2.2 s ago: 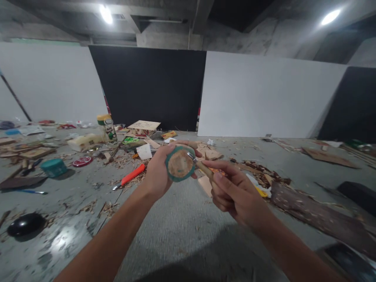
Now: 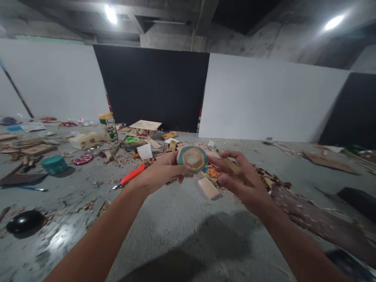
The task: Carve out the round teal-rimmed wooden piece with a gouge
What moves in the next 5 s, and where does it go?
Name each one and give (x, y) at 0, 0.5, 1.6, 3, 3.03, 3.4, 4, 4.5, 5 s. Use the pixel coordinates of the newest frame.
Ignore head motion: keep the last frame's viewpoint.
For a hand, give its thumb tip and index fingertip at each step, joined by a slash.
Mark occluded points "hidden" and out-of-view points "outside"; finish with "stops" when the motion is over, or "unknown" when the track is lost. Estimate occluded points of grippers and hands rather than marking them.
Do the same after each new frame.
round teal-rimmed wooden piece: (192, 159) (204, 165) (189, 158) (198, 164) (198, 164) (188, 163) (188, 163) (185, 167) (188, 171)
wooden-handled gouge: (233, 166) (237, 178) (239, 156) (228, 168) (228, 168) (230, 155) (214, 170) (211, 172) (211, 174)
left hand: (196, 168)/(193, 164) (206, 165)/(204, 169) (180, 144)/(198, 149) (186, 147)/(207, 152) (186, 148)/(206, 151) (181, 143)/(198, 149) (177, 140)/(199, 147) (179, 142)/(197, 148) (184, 147)/(207, 152)
right hand: (218, 174)/(222, 157) (215, 169)/(211, 174) (239, 160)/(227, 154) (216, 171)/(214, 159) (216, 171)/(215, 159) (238, 171)/(224, 165) (226, 179)/(207, 166) (222, 181)/(204, 169) (220, 182)/(205, 174)

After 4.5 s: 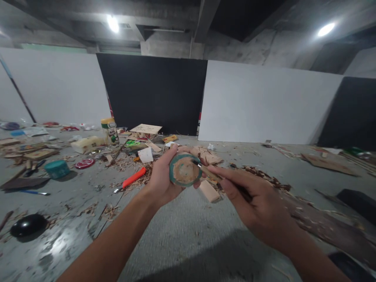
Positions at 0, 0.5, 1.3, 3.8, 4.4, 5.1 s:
wooden-handled gouge: (210, 174) (211, 176) (204, 176) hidden (301, 192) (329, 213)
black smartphone: (351, 267) (351, 267) (351, 267) hidden (263, 191) (281, 201)
left hand: (180, 145)/(197, 152) (184, 150)/(206, 155) (184, 150)/(207, 159) (192, 163)/(193, 163) (186, 161)/(187, 158) (179, 159)/(183, 160)
right hand: (221, 183)/(204, 171) (219, 184)/(204, 176) (213, 183)/(201, 176) unknown

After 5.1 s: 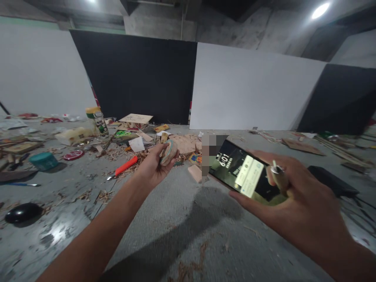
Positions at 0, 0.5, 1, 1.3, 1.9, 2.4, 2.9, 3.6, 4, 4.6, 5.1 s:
round teal-rimmed wooden piece: (169, 152) (173, 153) (184, 158) (185, 162) (184, 167) (186, 170) (187, 161) (188, 151) (181, 153) (184, 156) (175, 151)
wooden-handled gouge: (279, 177) (262, 168) (249, 161) (199, 157) (196, 168) (201, 175) (247, 144) (223, 154) (216, 154) (208, 145) (196, 160)
black smartphone: (244, 171) (262, 189) (282, 210) (295, 222) stops
left hand: (168, 146)/(171, 146) (177, 145)/(177, 143) (181, 150)/(186, 138) (187, 156)/(191, 142) (185, 173)/(198, 151) (187, 175)/(201, 148) (176, 169)/(190, 134) (185, 158)/(189, 128) (192, 165)/(187, 150) (191, 151)/(183, 149) (182, 152)/(179, 141)

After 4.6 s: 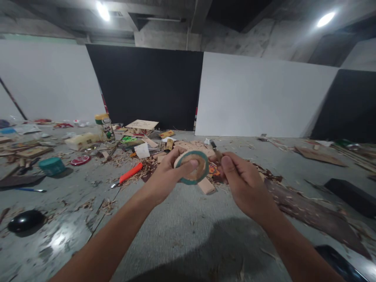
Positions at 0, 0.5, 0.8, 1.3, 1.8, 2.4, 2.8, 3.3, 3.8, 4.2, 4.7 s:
round teal-rimmed wooden piece: (192, 167) (182, 161) (182, 162) (180, 165) (180, 168) (178, 169) (180, 169) (178, 167) (180, 170) stops
wooden-handled gouge: (219, 155) (205, 172) (208, 170) (204, 168) (202, 170) (201, 169) (198, 170) (204, 170) stops
left hand: (199, 162)/(191, 159) (190, 163)/(187, 150) (189, 160)/(189, 141) (170, 139)/(189, 144) (172, 145)/(189, 149) (176, 149)/(188, 153) (176, 148)/(190, 151) (169, 143)/(184, 146) (176, 146)/(190, 150) (180, 148)/(194, 152) (177, 147)/(191, 153)
right hand: (220, 157)/(214, 171) (209, 175)/(199, 161) (211, 175)/(199, 164) (208, 174)/(196, 159) (206, 177)/(194, 164) (206, 177)/(194, 165) (202, 174)/(190, 163) (214, 178)/(196, 166) (210, 177)/(195, 166) (209, 177)/(194, 169) (211, 177)/(197, 167)

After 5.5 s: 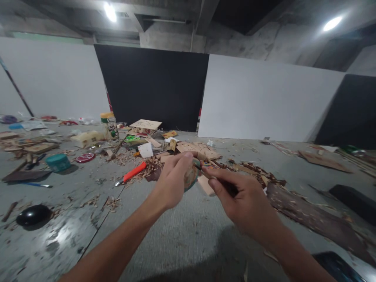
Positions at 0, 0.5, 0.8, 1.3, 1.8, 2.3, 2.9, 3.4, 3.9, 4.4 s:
round teal-rimmed wooden piece: (192, 173) (180, 163) (178, 161) (178, 162) (179, 165) (182, 167) (174, 162) (175, 162) (179, 165) (183, 168)
wooden-handled gouge: (208, 174) (205, 171) (200, 177) (197, 172) (196, 174) (199, 175) (195, 178) (192, 179) (190, 184) (194, 184)
left hand: (191, 152)/(204, 158) (179, 144)/(192, 147) (171, 144)/(185, 143) (171, 147)/(187, 142) (176, 148)/(190, 148) (179, 150)/(194, 150) (169, 144)/(185, 145) (169, 144)/(184, 146) (178, 148)/(190, 150) (191, 154)/(204, 159)
right hand: (212, 181)/(200, 172) (211, 179)/(197, 167) (201, 180)/(193, 171) (198, 176)/(197, 186) (195, 177)/(200, 195) (196, 177)/(203, 194) (195, 181)/(203, 200) (190, 179)/(194, 200) (189, 187)/(191, 201) (195, 188)/(193, 197)

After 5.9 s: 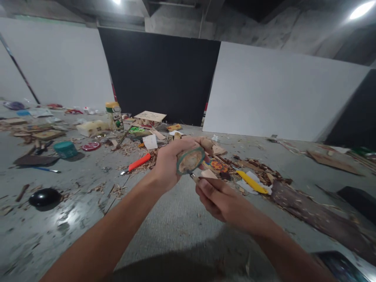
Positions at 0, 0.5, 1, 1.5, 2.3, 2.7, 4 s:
left hand: (197, 144)/(211, 152) (188, 142)/(205, 146) (194, 148)/(203, 154) (191, 148)/(203, 151) (186, 141)/(200, 140) (189, 141)/(195, 145) (202, 153)/(207, 159)
right hand: (197, 180)/(202, 201) (207, 183)/(203, 187) (200, 183)/(194, 190) (197, 184)/(191, 191) (196, 184)/(201, 198) (197, 183)/(196, 195) (201, 184)/(206, 205)

